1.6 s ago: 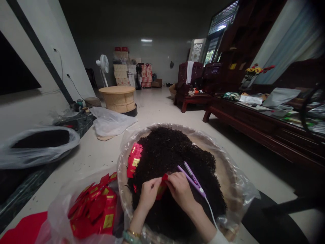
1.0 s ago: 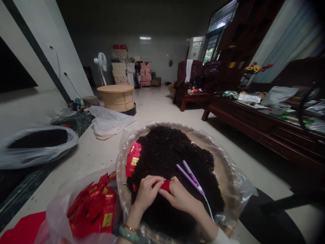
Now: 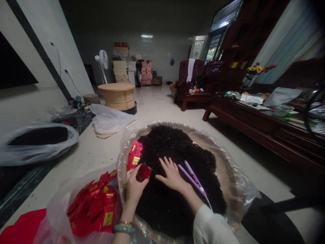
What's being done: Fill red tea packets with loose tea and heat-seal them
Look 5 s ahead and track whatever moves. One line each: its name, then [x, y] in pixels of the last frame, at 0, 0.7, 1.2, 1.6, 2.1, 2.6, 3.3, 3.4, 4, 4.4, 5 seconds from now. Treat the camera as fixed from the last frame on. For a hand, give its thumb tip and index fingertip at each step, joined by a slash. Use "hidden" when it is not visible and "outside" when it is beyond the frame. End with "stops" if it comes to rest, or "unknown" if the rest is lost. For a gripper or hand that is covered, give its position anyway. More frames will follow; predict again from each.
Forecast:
red tea packet: [143, 174] [142, 172] [146, 172] [155, 177] [158, 167] [163, 169] [166, 170] [166, 170] [163, 170] [163, 175] [161, 175]
handful of loose tea: hidden hidden [165, 173] [176, 169] [180, 161] [172, 154] [168, 158] [167, 160] hidden hidden hidden
left hand: [145, 176]/[141, 164] [145, 172]/[139, 165] [150, 174]/[141, 162] [156, 181]/[154, 171] [159, 169]/[157, 164] [159, 170]/[164, 165] [162, 167]/[166, 167] [161, 167]/[165, 166] [158, 165]/[162, 164] [161, 168]/[165, 166] [165, 183]/[163, 168]
right hand: [156, 175]/[159, 159] [148, 200]/[142, 182] [161, 174]/[160, 170] [177, 160]/[173, 160] [184, 153]/[179, 152] [177, 144]/[172, 144] [170, 148]/[166, 149] [170, 148]/[164, 150] [168, 157]/[162, 155] [165, 170]/[163, 171] [166, 171]/[164, 179]

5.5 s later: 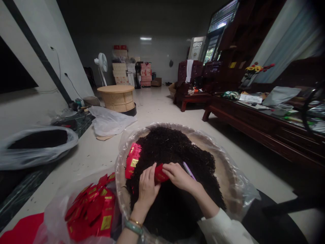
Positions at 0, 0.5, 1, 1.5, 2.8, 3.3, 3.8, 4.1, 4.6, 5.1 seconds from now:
red tea packet: [160, 174] [154, 175] [159, 177] [162, 179] [157, 186] [157, 186] [160, 192] [161, 192] [161, 196] [162, 194]
purple heat sealer: [189, 171] [189, 171] [189, 171] [189, 171] hidden [182, 173] [169, 179] [166, 177] [166, 177] [170, 177]
left hand: [156, 180]/[156, 164] [158, 179]/[153, 166] [164, 189]/[162, 175] [165, 189]/[164, 178] [167, 185]/[164, 181] [167, 188]/[164, 182] [170, 194]/[169, 188] [170, 191]/[168, 184] [164, 176]/[166, 173] [170, 195]/[169, 188]
right hand: [162, 170]/[162, 178] [160, 172]/[157, 173] [163, 166]/[162, 167] [160, 172]/[165, 176] [174, 164]/[177, 160] [182, 177]/[181, 170] [170, 186]/[166, 177] [170, 180]/[166, 178] [165, 181]/[163, 176] [165, 181]/[164, 174]

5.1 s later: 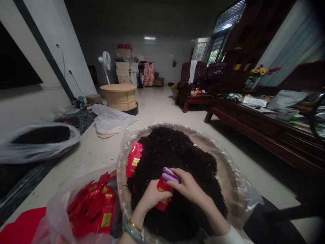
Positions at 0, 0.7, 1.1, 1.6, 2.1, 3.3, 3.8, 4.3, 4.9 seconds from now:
red tea packet: hidden hidden hidden hidden hidden hidden [131, 158] [159, 169] [160, 181]
purple heat sealer: [172, 177] [172, 175] [170, 176] [177, 170] [202, 193] [193, 188] [186, 175] [197, 184] [197, 184]
left hand: [172, 195]/[170, 189] [162, 174]/[173, 187] [163, 174]/[174, 187] [161, 173]/[172, 184] [163, 174]/[170, 180] unknown
right hand: [167, 181]/[166, 174] [168, 178]/[166, 178] [168, 179]/[167, 181] [174, 173]/[172, 167] [169, 175]/[170, 180] [171, 176]/[170, 169] [187, 177]/[190, 165] [168, 168]/[165, 163] [168, 173]/[164, 163]

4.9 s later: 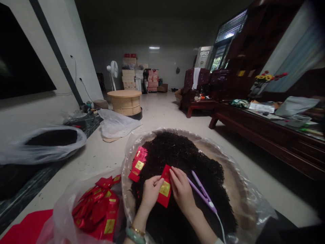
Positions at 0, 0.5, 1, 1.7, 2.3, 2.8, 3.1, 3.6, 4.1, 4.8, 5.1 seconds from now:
red tea packet: [165, 186] [166, 188] [167, 185] [171, 187] [169, 189] [166, 191] [164, 193] [163, 193] [158, 195] [163, 187] [162, 185]
left hand: [164, 179]/[167, 178] [164, 180]/[167, 178] [165, 177]/[169, 181] [166, 180]/[170, 183] [166, 181]/[170, 185] [171, 196]/[170, 180] [170, 192]/[171, 188] [166, 193]/[168, 184] [160, 182]/[164, 179] [161, 193]/[160, 176] [157, 190]/[158, 178]
right hand: [173, 179]/[169, 168] [175, 177]/[172, 171] [173, 181]/[168, 182] [167, 189]/[166, 198] [167, 190]/[163, 197] [166, 196]/[163, 205] [166, 200]/[163, 207] [164, 197]/[161, 203] [163, 181]/[160, 179] [164, 176]/[166, 183] [164, 175]/[163, 180]

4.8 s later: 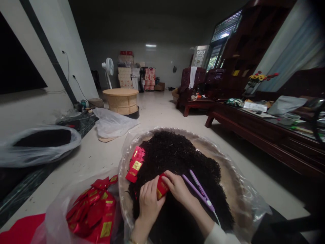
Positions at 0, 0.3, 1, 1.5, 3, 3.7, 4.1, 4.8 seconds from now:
red tea packet: [161, 187] [160, 185] [145, 183] [143, 182] [165, 181] [163, 181] [163, 181] [167, 183]
left hand: [160, 193]/[158, 177] [155, 190]/[156, 178] [145, 186]/[141, 180] [143, 184]/[139, 178] [163, 185]/[161, 176] [163, 183]/[160, 175] [163, 182]/[159, 175] [165, 189]/[159, 175]
right hand: [162, 176]/[165, 184] [162, 175]/[162, 181] [148, 177]/[148, 160] [146, 186]/[145, 171] [189, 155]/[178, 157] [183, 160]/[170, 155] [180, 165]/[174, 159] [172, 169]/[175, 178]

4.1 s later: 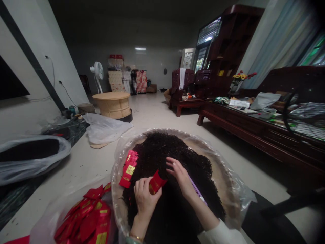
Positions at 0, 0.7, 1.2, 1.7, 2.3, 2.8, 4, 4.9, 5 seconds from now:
red tea packet: [156, 183] [160, 186] [160, 189] [154, 192] [146, 191] [148, 191] [157, 188] [157, 192] [157, 194]
left hand: [156, 185]/[152, 178] [158, 191]/[152, 178] [154, 189]/[155, 183] [155, 180]/[160, 177] [143, 179]/[144, 174] [146, 180]/[147, 174] [154, 177]/[157, 172] [152, 180]/[158, 175] [153, 181]/[159, 176]
right hand: [170, 165]/[165, 161] [164, 171]/[168, 179] [162, 177]/[164, 182] [157, 187]/[157, 193] [158, 237]/[150, 205] [166, 183]/[165, 181] [169, 165]/[170, 160] [162, 178]/[159, 176] [160, 183]/[159, 182]

